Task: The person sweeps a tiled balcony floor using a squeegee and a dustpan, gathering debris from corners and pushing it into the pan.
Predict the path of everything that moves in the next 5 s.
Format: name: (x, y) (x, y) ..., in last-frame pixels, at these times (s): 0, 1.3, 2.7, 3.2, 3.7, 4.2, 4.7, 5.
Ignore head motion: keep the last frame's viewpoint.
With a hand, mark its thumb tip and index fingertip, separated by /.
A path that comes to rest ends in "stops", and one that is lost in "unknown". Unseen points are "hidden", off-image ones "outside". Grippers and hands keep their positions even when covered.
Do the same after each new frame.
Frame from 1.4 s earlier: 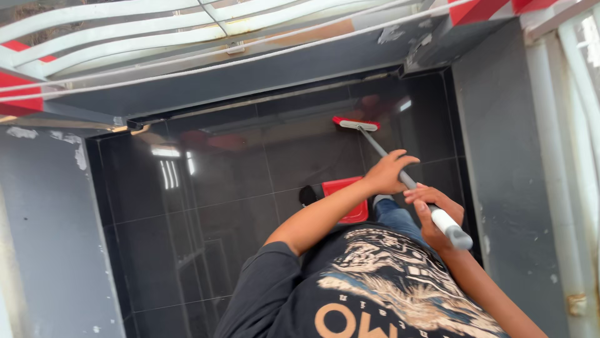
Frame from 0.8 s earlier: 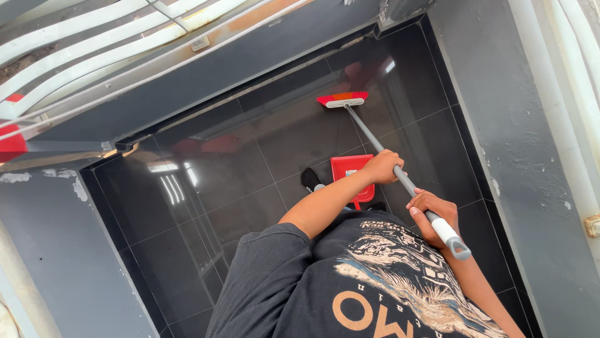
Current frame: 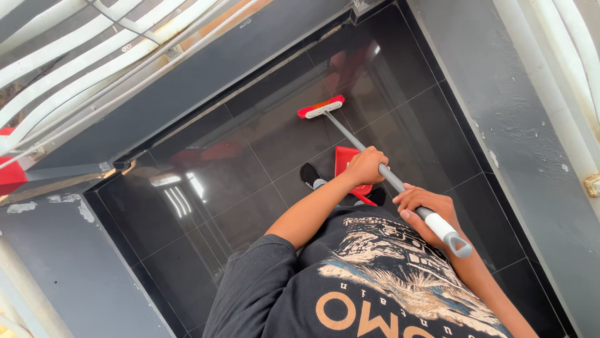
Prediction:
red broom with grey handle: (383, 170) (385, 142) (373, 137) (350, 149) (330, 155) (378, 148) (395, 149) (404, 158)
left hand: (386, 171)/(381, 172) (392, 152)/(384, 148) (369, 142)/(360, 139) (350, 151)/(341, 153) (328, 155)/(325, 155) (380, 150)/(375, 148) (402, 152)/(392, 150) (404, 167)/(398, 165)
right hand: (401, 211)/(406, 215) (423, 171)/(429, 175) (413, 162)/(418, 165) (401, 193)/(405, 185) (368, 165)/(368, 165) (420, 169)/(421, 164) (448, 166)/(458, 183) (471, 192)/(480, 210)

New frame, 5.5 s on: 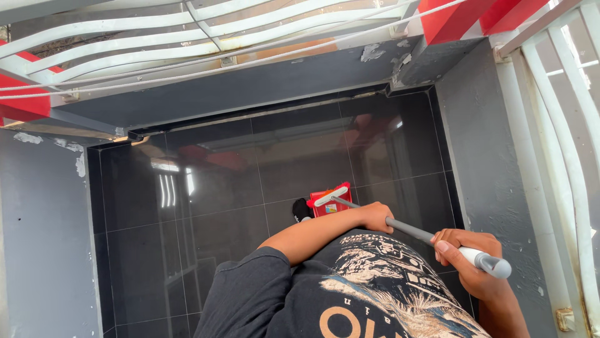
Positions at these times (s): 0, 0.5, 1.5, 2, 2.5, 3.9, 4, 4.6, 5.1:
red broom with grey handle: (391, 222) (326, 204) (176, 277) (115, 282) (53, 261) (68, 235) (56, 229) (90, 212) (50, 215)
red dustpan: (332, 205) (332, 205) (306, 218) (254, 225) (220, 224) (189, 226) stops
left hand: (389, 230)/(387, 229) (338, 202)/(327, 202) (213, 254)/(212, 264) (145, 251)/(143, 259) (93, 236)/(89, 244) (113, 225)/(106, 227) (99, 221)/(94, 219) (134, 215)/(130, 214) (98, 218)/(92, 214)
right hand: (441, 244)/(449, 264) (373, 235)/(375, 223) (307, 243)/(310, 244) (260, 249)/(261, 247) (204, 253)/(209, 247) (47, 272)/(54, 266) (40, 256)/(46, 249) (61, 224)/(67, 222) (16, 244)/(27, 239)

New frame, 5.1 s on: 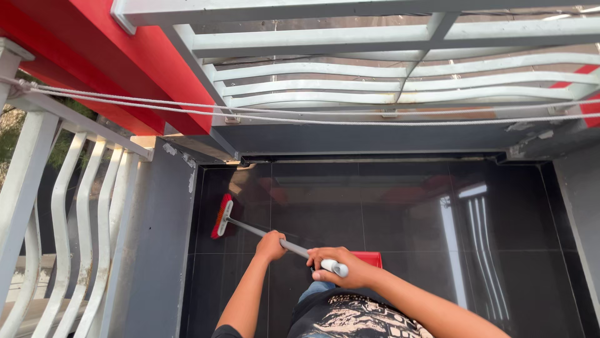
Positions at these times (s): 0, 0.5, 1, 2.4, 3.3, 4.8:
red broom with grey handle: (284, 244) (335, 240) (277, 232) (272, 214) (328, 220) (396, 270)
left hand: (291, 251)/(285, 246) (340, 245)/(333, 244) (282, 237)/(279, 234) (276, 219)/(277, 212) (330, 228)/(328, 221) (388, 269)/(385, 263)
right hand: (315, 278)/(319, 273) (367, 261)/(367, 260) (306, 258)/(305, 252) (295, 240)/(296, 228) (361, 248)/(357, 238) (416, 336)/(418, 330)

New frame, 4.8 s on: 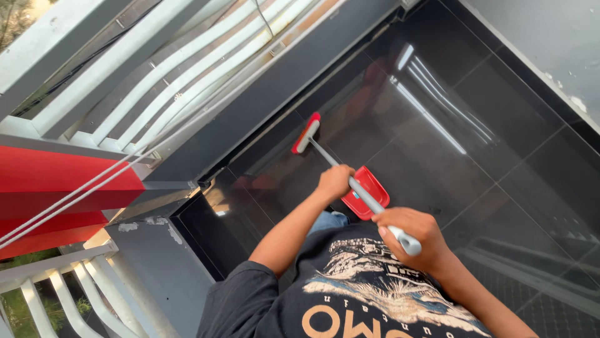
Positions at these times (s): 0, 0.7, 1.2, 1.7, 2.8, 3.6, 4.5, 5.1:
red broom with grey handle: (352, 182) (374, 190) (320, 162) (363, 197) (358, 186) (353, 180) (349, 187) (339, 171)
left hand: (356, 182)/(351, 179) (368, 197)/(371, 196) (326, 171)/(322, 170) (363, 213)/(366, 211) (360, 202)/(354, 197) (360, 194)/(353, 189) (355, 202)/(350, 200) (348, 184)/(347, 184)
right hand: (381, 227)/(380, 221) (412, 221)/(408, 220) (346, 177)/(343, 184) (380, 222)/(376, 229) (356, 226)/(357, 233) (358, 233)/(359, 241) (364, 217)/(361, 227) (382, 214)/(396, 210)

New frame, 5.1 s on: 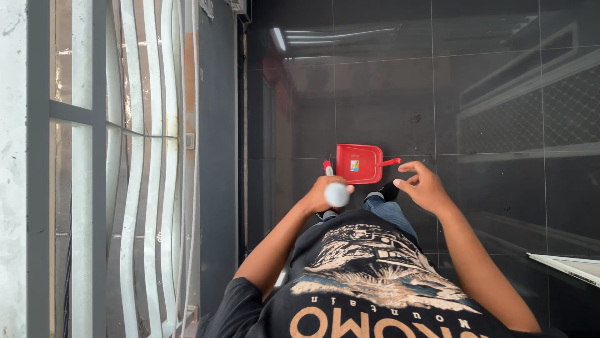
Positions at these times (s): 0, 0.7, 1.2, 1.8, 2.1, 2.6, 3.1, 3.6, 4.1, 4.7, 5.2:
red broom with grey handle: (334, 188) (320, 259) outside outside outside outside outside outside outside outside outside
red dustpan: (360, 164) (360, 160) (368, 205) (371, 248) (371, 236) (370, 228) stops
left hand: (350, 191)/(350, 190) (341, 223)/(340, 238) (406, 324)/(414, 330) outside outside outside outside outside (345, 330)/(344, 329) outside outside
right hand: (397, 183)/(402, 169) (383, 154)/(388, 150) (393, 208)/(387, 198) (397, 272)/(388, 261) (397, 270)/(387, 254) outside outside outside outside outside outside

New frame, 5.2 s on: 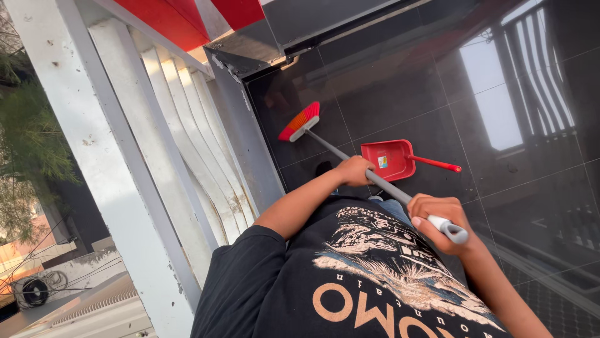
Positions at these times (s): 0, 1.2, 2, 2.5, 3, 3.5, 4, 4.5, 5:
red broom with grey handle: (369, 175) (346, 172) (398, 258) (390, 254) (366, 261) (430, 263) (376, 259) (421, 286) (383, 263)
left hand: (371, 179)/(370, 175) (344, 164)/(344, 160) (393, 237)/(390, 239) (395, 234)/(388, 235) (371, 235)/(365, 237) (434, 245)/(431, 242) (376, 239)/(373, 240) (415, 263)/(412, 260) (381, 244)/(377, 243)
right hand: (415, 219)/(423, 228) (379, 228)/(382, 227) outside/(483, 337) (448, 306)/(453, 310) (425, 320)/(428, 323) (472, 332)/outside (437, 330)/(446, 337) outside (442, 330)/(447, 336)

